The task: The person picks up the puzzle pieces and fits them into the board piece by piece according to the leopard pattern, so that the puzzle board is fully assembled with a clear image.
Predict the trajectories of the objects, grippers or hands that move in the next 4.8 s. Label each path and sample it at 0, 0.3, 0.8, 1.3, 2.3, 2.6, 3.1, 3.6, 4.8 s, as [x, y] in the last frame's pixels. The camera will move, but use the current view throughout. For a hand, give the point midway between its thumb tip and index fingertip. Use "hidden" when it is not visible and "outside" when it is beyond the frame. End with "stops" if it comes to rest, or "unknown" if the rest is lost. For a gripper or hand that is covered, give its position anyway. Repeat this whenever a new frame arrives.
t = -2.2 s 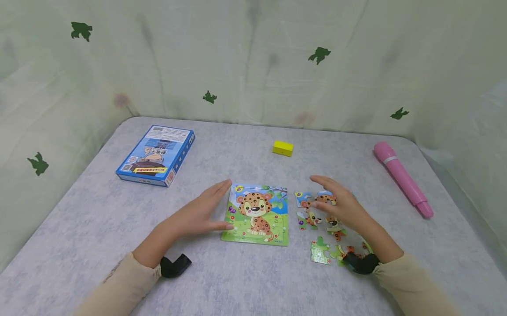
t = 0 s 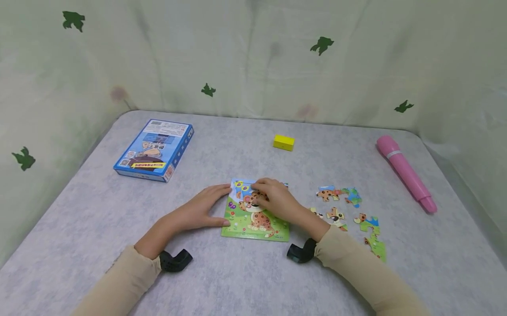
puzzle piece with spotted forehead: [328, 193] [328, 193] [328, 193] [328, 193] [328, 192] [327, 191] [311, 179] [262, 186] [255, 190]
right hand: [244, 192] [241, 191] [237, 189] [264, 178] [324, 190] [323, 191] [307, 183] [259, 187] [253, 191]

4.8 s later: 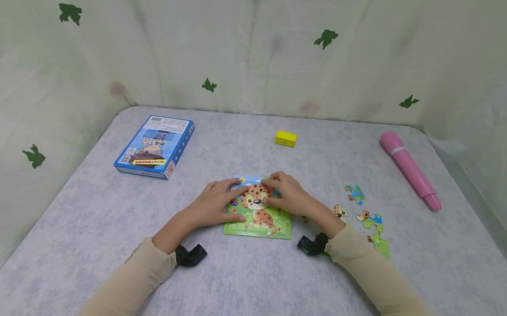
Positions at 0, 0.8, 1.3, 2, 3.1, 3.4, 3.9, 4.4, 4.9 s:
puzzle piece with sky and leaves: [355, 193] [355, 193] [355, 193] [356, 193] [282, 190] stops
right hand: [255, 189] [335, 176] [347, 189] [346, 193] [273, 192] [270, 193] [267, 192] [289, 187] [308, 205]

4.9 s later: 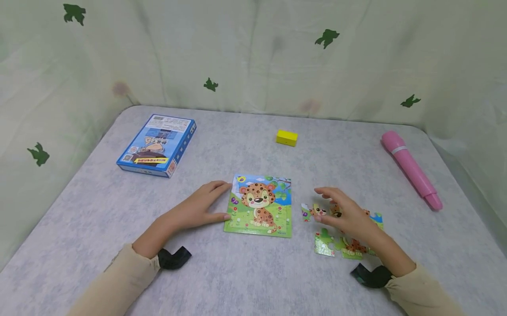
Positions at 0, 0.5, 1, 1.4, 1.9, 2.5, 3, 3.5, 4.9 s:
puzzle piece with cheek and purple flower: [313, 212] [312, 211] [309, 208] [262, 200] [245, 200] stops
right hand: [308, 204] [307, 211] [302, 209] [261, 202] [239, 202] [238, 200] [249, 195] [309, 195] [333, 215]

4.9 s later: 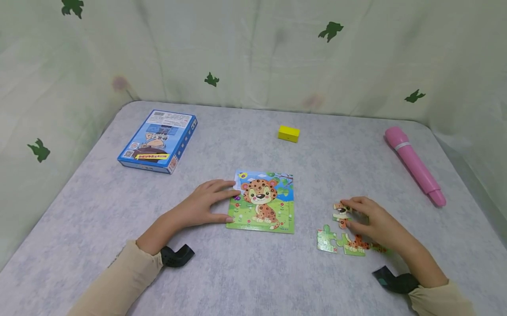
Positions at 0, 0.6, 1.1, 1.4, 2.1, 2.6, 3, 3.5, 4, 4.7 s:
puzzle piece with leopard nose: [342, 213] [310, 201] [266, 203] stops
right hand: [335, 212] [305, 200] [262, 198] [256, 198] [255, 199] [264, 194] [317, 189] [361, 200] [361, 212] [360, 215]

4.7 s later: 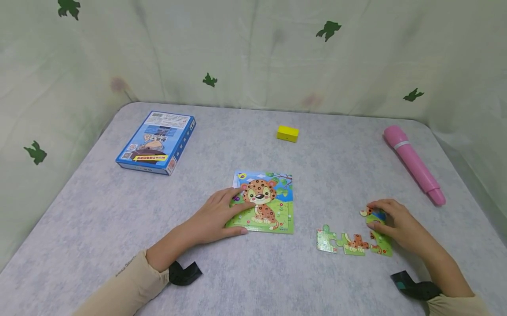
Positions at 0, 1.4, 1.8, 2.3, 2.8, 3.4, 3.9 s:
puzzle piece with eye, blue and green: [374, 215] [279, 200] stops
left hand: [244, 217] [256, 214] [256, 213] [255, 213] [232, 207] [226, 207] [226, 207]
right hand: [360, 214] [266, 201] [263, 200] [275, 198] [314, 218] [321, 235] [320, 235]

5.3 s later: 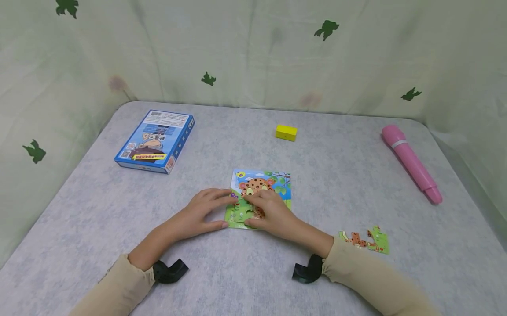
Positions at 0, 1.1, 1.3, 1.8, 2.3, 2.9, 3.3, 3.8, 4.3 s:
puzzle piece with leopard paws: [354, 239] [354, 239] [354, 239] [354, 239] [351, 241] [341, 235] [306, 221] [263, 216] [260, 214]
right hand: [237, 210] [267, 202] [295, 207] [335, 228] [341, 239] [331, 235] [295, 221] [253, 218] [249, 217]

